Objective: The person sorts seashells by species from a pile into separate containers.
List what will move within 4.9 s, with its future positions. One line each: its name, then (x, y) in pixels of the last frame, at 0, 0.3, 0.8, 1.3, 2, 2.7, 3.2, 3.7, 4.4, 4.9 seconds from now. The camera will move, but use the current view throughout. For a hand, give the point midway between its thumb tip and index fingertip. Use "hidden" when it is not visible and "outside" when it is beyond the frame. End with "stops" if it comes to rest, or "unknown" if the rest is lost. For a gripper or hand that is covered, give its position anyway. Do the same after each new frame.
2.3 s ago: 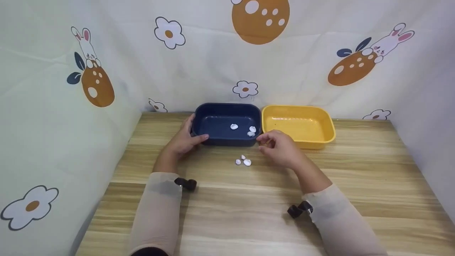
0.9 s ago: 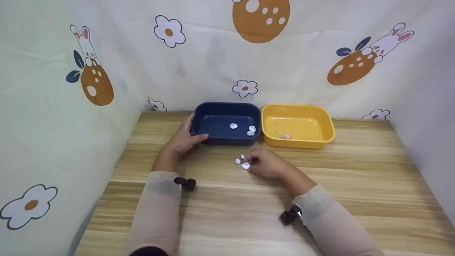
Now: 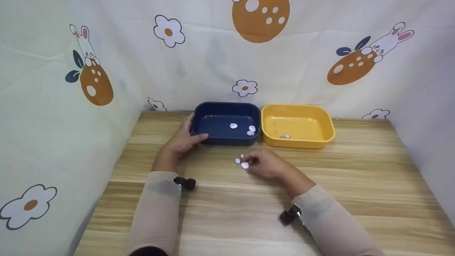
large white seashell: (245, 165) (246, 165) (246, 160) (243, 140) (237, 120) (240, 131) stops
right hand: (242, 169) (243, 168) (242, 164) (241, 144) (234, 123) (237, 128) (242, 145) (241, 157) (239, 162) (241, 163)

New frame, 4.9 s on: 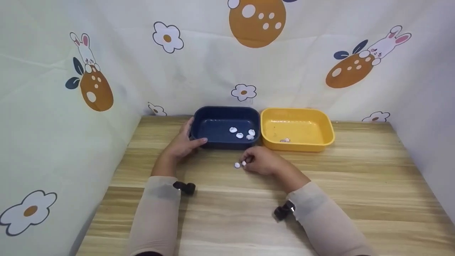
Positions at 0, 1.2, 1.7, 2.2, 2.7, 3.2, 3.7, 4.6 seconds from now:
tiny white seashell: (244, 163) (280, 130) (296, 124) hidden hidden hidden hidden hidden
right hand: (240, 167) (276, 134) (292, 127) (287, 126) (260, 138) (240, 156) (233, 168) (234, 169)

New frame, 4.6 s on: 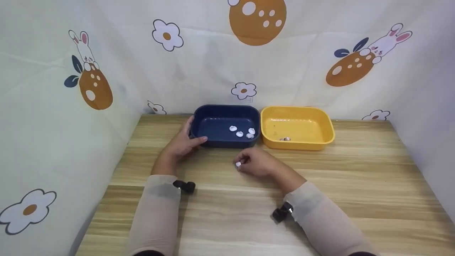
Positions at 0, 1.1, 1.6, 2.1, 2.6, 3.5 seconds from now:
small round white seashell: (238, 164) (265, 135) (291, 125) hidden hidden hidden
right hand: (234, 168) (262, 139) (286, 128) (291, 125) stops

